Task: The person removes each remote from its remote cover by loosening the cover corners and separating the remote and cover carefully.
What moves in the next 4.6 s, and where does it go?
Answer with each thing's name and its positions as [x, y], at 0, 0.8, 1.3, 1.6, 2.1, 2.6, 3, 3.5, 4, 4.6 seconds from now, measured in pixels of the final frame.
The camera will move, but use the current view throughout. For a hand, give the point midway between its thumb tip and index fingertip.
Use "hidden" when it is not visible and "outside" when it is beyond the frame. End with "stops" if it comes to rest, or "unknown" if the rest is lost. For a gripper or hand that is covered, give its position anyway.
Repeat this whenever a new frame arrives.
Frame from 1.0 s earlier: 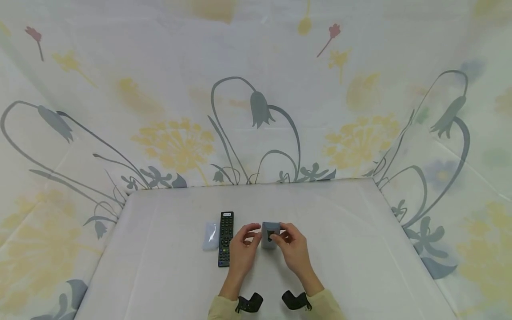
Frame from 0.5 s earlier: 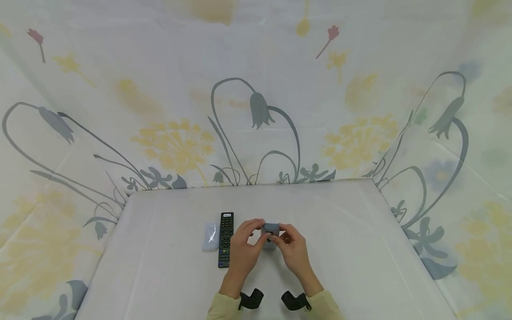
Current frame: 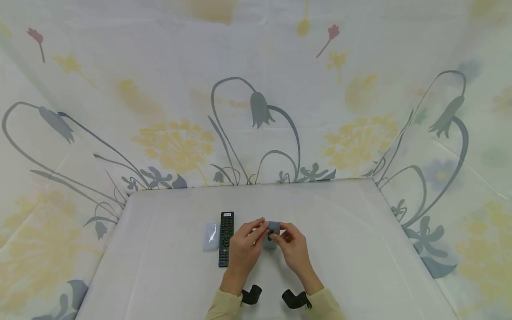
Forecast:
left hand: [269, 226] [268, 224] [265, 222] [263, 220] [270, 226] [270, 224] [270, 221] [276, 223] [272, 219] [268, 216]

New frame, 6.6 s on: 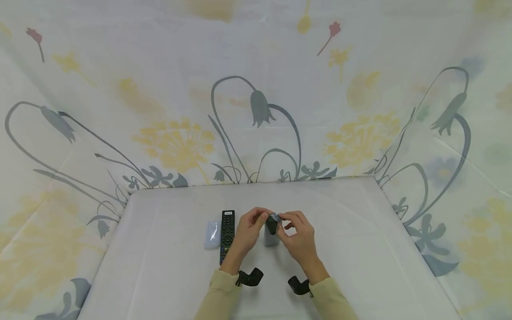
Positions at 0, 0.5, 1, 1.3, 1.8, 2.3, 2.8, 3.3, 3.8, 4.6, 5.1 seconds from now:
left hand: [273, 213] [275, 214] [278, 215] [276, 216] [276, 216] [269, 213] [269, 219] [267, 217] [266, 219] [262, 220] [261, 225]

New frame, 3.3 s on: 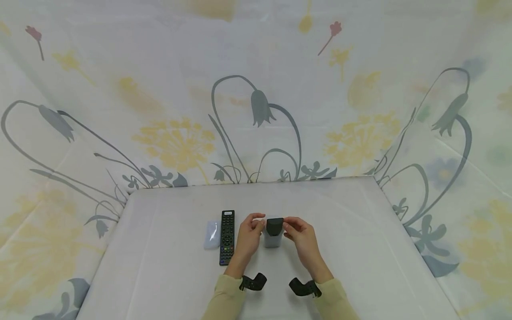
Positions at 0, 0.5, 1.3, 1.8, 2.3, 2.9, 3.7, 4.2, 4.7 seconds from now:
left hand: [267, 217] [266, 219] [261, 220] [261, 225] [262, 229] [262, 235] [263, 235] [265, 236] [267, 241]
right hand: [285, 221] [284, 219] [283, 225] [283, 229] [283, 231] stops

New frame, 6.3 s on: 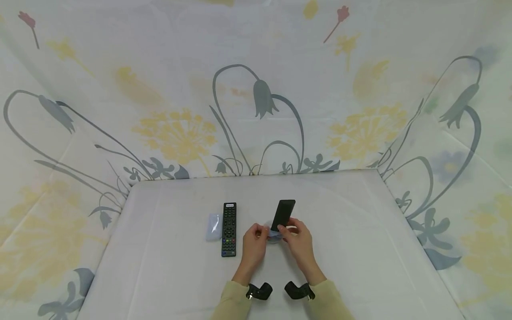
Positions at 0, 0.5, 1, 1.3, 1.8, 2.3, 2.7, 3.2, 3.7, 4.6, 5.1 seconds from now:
black remote control: [282, 218] [284, 218] [288, 219] [289, 219] [290, 220] [294, 222] [293, 222] [294, 223] [290, 227] [293, 230] [295, 230]
translucent blue remote cover: [273, 233] [272, 231] [272, 231] [270, 229] [269, 225] [270, 220] [271, 220] [272, 218] [268, 223] [266, 229] [264, 230]
left hand: [270, 228] [269, 228] [266, 227] [264, 226] [261, 221] [265, 219] [267, 221] [271, 222] [269, 223] [264, 225] [262, 224]

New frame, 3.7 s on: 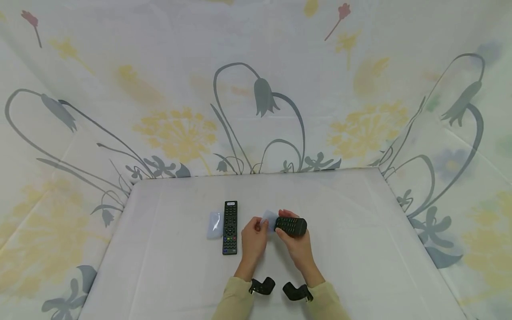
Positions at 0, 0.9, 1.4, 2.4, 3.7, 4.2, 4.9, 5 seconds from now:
left hand: [269, 221] [265, 224] [263, 223] [268, 225] [260, 223] stops

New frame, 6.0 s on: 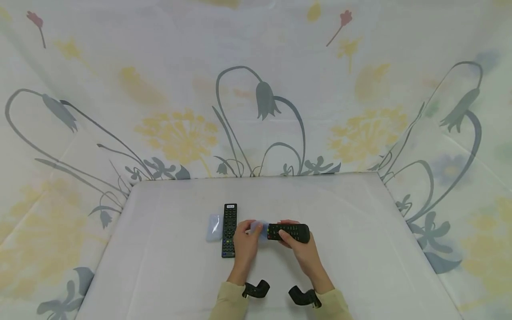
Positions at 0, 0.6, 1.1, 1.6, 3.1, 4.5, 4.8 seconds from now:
right hand: [282, 227] [284, 227] [287, 227] [286, 229] [300, 223] stops

